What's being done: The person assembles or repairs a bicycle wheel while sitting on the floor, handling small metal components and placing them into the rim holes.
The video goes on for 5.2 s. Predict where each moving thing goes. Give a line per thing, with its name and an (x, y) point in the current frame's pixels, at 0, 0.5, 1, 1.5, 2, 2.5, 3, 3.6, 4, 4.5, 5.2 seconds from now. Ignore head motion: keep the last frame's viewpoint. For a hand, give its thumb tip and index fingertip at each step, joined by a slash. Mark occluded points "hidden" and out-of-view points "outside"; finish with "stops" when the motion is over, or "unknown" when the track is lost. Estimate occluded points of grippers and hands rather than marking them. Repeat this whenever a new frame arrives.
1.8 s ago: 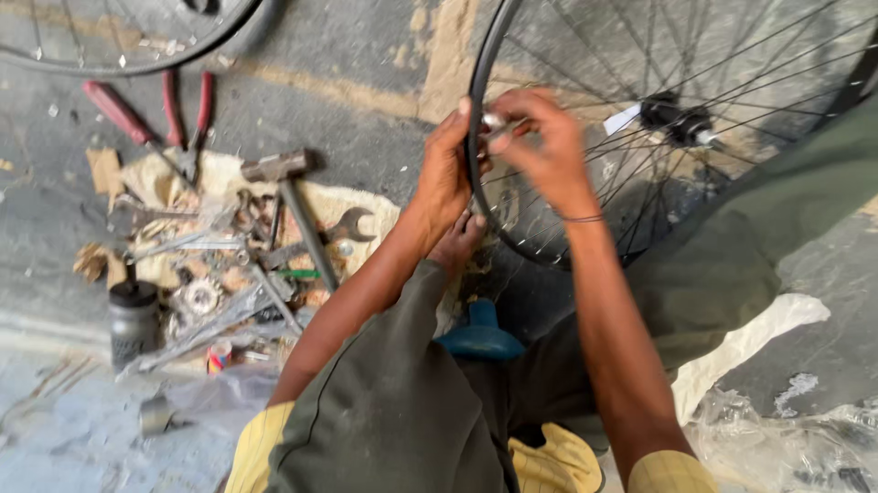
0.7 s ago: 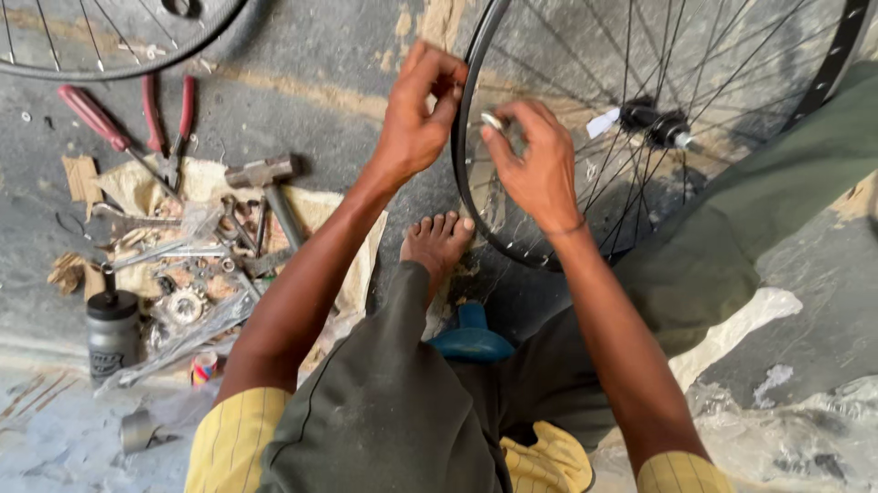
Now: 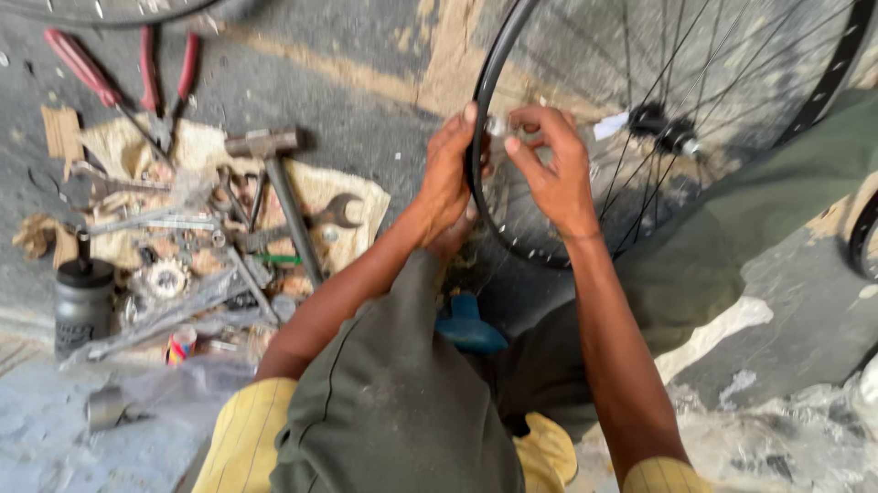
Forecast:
round silver spoke wrench: (497, 127) (502, 131) (498, 138) (496, 134) (522, 145) (501, 137) (491, 128) (487, 133) (493, 129) (498, 130) (490, 136)
left hand: (467, 110)/(480, 130) (470, 113)/(494, 128) (468, 113)/(490, 129) (470, 105)/(478, 121) (463, 137)/(457, 115) (460, 129)/(463, 129) (460, 122)/(483, 121) (459, 125)/(476, 127) (463, 121)/(487, 122) (468, 129)/(483, 117) (465, 129)/(476, 125)
right hand: (506, 144)/(511, 114) (512, 143)/(518, 110) (510, 145)/(521, 124) (491, 160)/(500, 115) (515, 147)/(527, 140) (499, 148)/(504, 124) (489, 152)/(500, 104) (495, 146)/(503, 113) (493, 145)/(507, 103) (492, 164)/(506, 114) (491, 152)/(496, 117)

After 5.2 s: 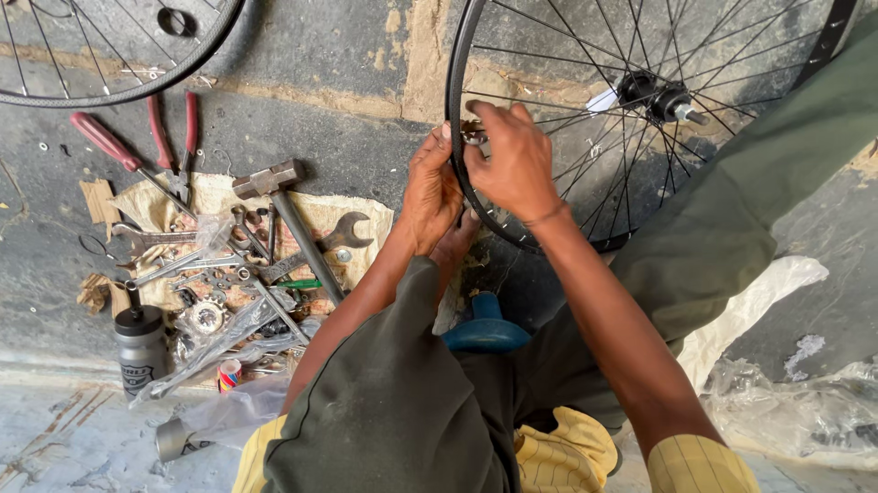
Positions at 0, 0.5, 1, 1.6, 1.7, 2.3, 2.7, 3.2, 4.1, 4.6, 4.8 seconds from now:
black spoked bicycle wheel: (653, 96) (645, 100) (649, 95) (647, 94) (648, 92) (639, 102) (644, 102) (646, 103) (647, 103) (644, 107) (639, 108)
round silver spoke wrench: (473, 134) (543, 134) (484, 148) (482, 148) (478, 145) (482, 155) (469, 130) (477, 129) (477, 131) (471, 135) (470, 136)
left hand: (447, 132)/(458, 126) (447, 128)/(456, 145) (456, 147)/(470, 143) (456, 138)/(472, 139) (451, 136)/(468, 137) (438, 121)/(451, 136) (443, 128)/(458, 138) (440, 115)/(459, 131) (441, 122)/(466, 122) (442, 123)/(467, 136) (438, 111)/(450, 110)
right hand: (478, 149)/(477, 115) (532, 138)/(551, 120) (503, 160)/(498, 116) (502, 156)/(496, 113) (479, 169)/(479, 130) (475, 147)/(489, 139) (480, 147)/(476, 112) (493, 135)/(490, 98) (479, 139)/(484, 109) (487, 143)/(474, 107) (466, 149)/(476, 131)

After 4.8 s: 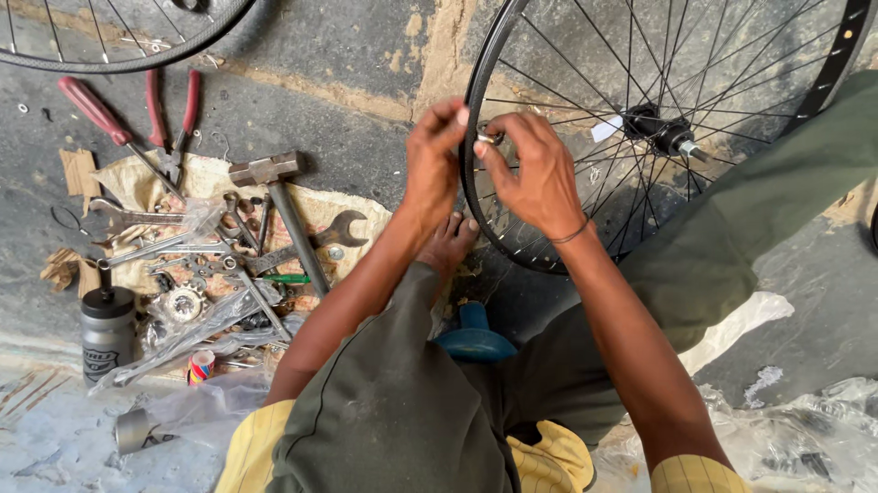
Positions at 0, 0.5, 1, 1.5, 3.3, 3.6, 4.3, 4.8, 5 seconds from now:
black spoked bicycle wheel: (657, 127) (660, 104) (657, 120) (652, 117) hidden hidden (653, 137) (648, 103) (654, 105)
left hand: (460, 107)/(470, 107) (459, 114)/(475, 126) (459, 124)/(481, 134) (457, 126)/(477, 133) (458, 203)/(438, 185) (484, 208)/(466, 188) (440, 109)/(456, 120) (451, 123)/(469, 129) (453, 124)/(473, 127)
right hand: (483, 148)/(494, 131) (495, 139)/(509, 115) (487, 163)/(490, 136) (492, 156)/(492, 120) unknown

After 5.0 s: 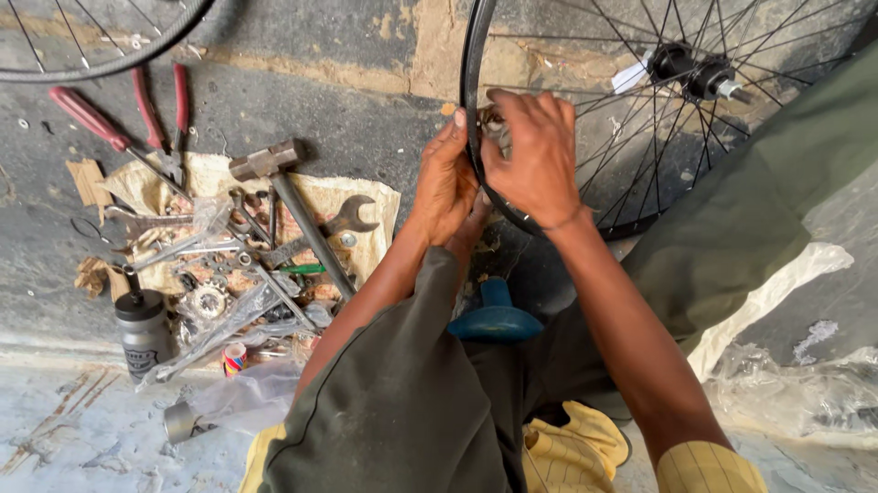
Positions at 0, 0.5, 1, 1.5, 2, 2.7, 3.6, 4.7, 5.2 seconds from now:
round silver spoke wrench: (491, 120) (492, 120) (494, 127) (493, 121) (496, 122) (535, 114) (498, 126) (493, 127) (494, 133)
left hand: (460, 117)/(482, 116) (461, 117)/(479, 117) (465, 118)/(483, 113) (465, 119)/(483, 112) (464, 118)/(484, 116) (452, 79)/(466, 100) (462, 112)/(489, 117) (461, 114)/(490, 121) (450, 105)/(475, 112)
right hand: (499, 129)/(502, 91) (496, 125)/(496, 108) (498, 131)/(504, 104) (505, 142)/(510, 102) (506, 147)/(507, 111) (520, 133)/(533, 117) (505, 143)/(515, 106) (496, 157)/(497, 97) (489, 140)/(497, 120)

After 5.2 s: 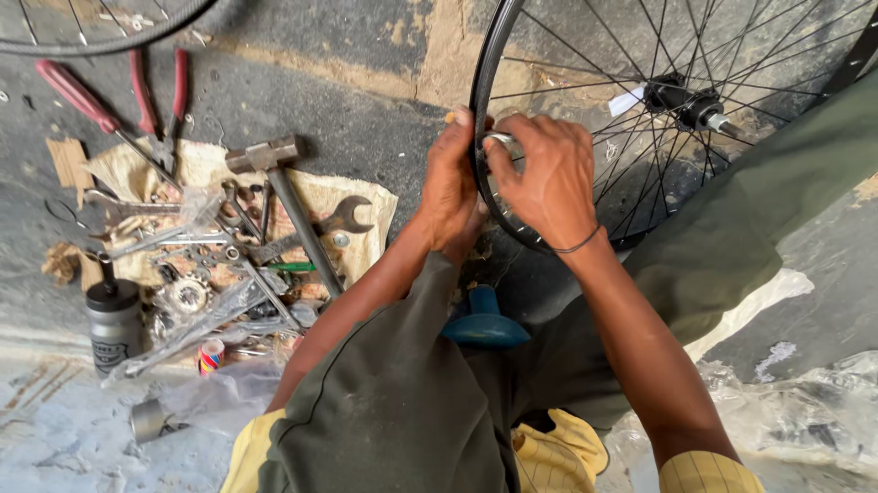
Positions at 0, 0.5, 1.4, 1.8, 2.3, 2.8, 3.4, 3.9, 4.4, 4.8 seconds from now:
round silver spoke wrench: (502, 144) (505, 106) (502, 117) (500, 115) (502, 114) (500, 125) (500, 116) (493, 122) (500, 121) (492, 122)
left hand: (459, 113)/(483, 122) (467, 102)/(481, 114) (471, 94)/(488, 110) (469, 92)/(491, 106) (458, 60)/(480, 76) (465, 103)/(483, 114) (467, 100)/(491, 112) (459, 94)/(485, 113) (459, 105)/(476, 121) (458, 114)/(481, 116)
right hand: (496, 150)/(506, 131) (509, 137)/(511, 101) (510, 125)/(515, 82) (502, 132)/(511, 94) (495, 126)/(507, 109) (500, 136)/(505, 95) (513, 130)/(512, 95) (491, 148)/(496, 122) (500, 129)/(506, 97) (495, 142)/(503, 97)

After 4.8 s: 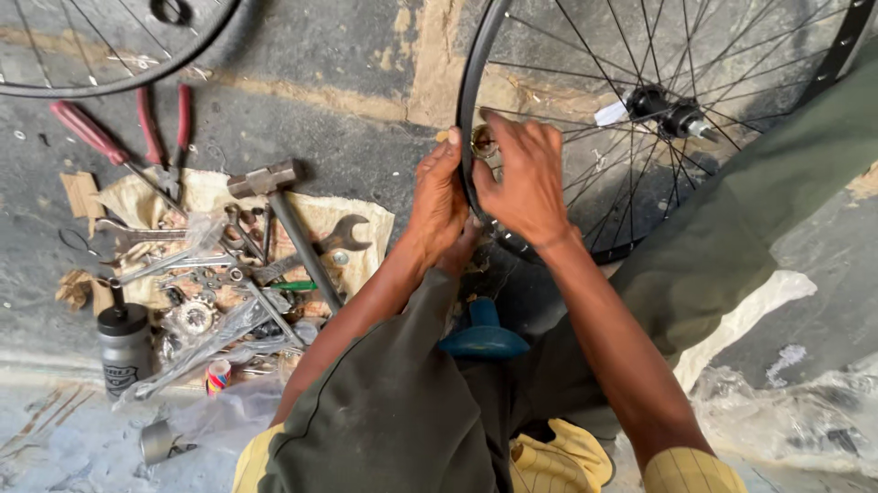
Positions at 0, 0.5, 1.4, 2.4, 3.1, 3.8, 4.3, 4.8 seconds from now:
round silver spoke wrench: (484, 140) (486, 138) (490, 141) (487, 145) (489, 139) (517, 137) (489, 139) (487, 140)
left hand: (452, 134)/(474, 135) (454, 136)/(475, 131) (457, 134)/(477, 137) (460, 141)/(475, 140) (460, 141)/(477, 142) (456, 104)/(462, 122) (457, 129)/(473, 137) (460, 129)/(481, 140)
right hand: (488, 159)/(494, 116) (491, 166)/(494, 135) (494, 161)/(504, 121) (495, 151)/(501, 125) (500, 153)/(502, 137) (508, 158)/(516, 145) (496, 146)/(494, 135) (498, 135)/(496, 123)

